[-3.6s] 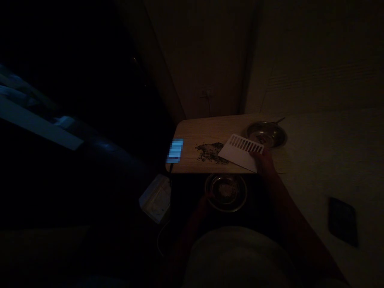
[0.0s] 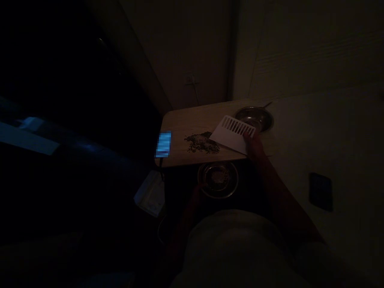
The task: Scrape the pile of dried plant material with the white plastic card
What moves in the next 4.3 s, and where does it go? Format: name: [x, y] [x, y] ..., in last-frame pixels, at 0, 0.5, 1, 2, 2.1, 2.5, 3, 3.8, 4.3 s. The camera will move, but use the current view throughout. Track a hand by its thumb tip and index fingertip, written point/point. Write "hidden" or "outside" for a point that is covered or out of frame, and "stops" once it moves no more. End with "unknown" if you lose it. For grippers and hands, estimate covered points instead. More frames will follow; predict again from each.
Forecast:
right hand: [245, 133]/[244, 129] [238, 139]/[240, 132] unknown

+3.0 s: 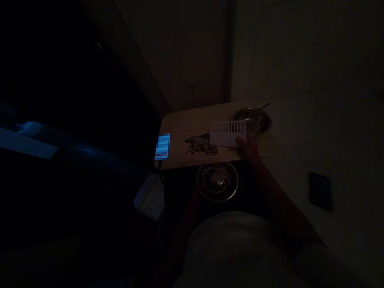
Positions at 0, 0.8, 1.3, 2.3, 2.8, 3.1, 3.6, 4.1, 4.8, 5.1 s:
white slotted plastic card: [229, 134] [227, 136] [229, 135] [228, 136] [226, 138] [225, 139] stops

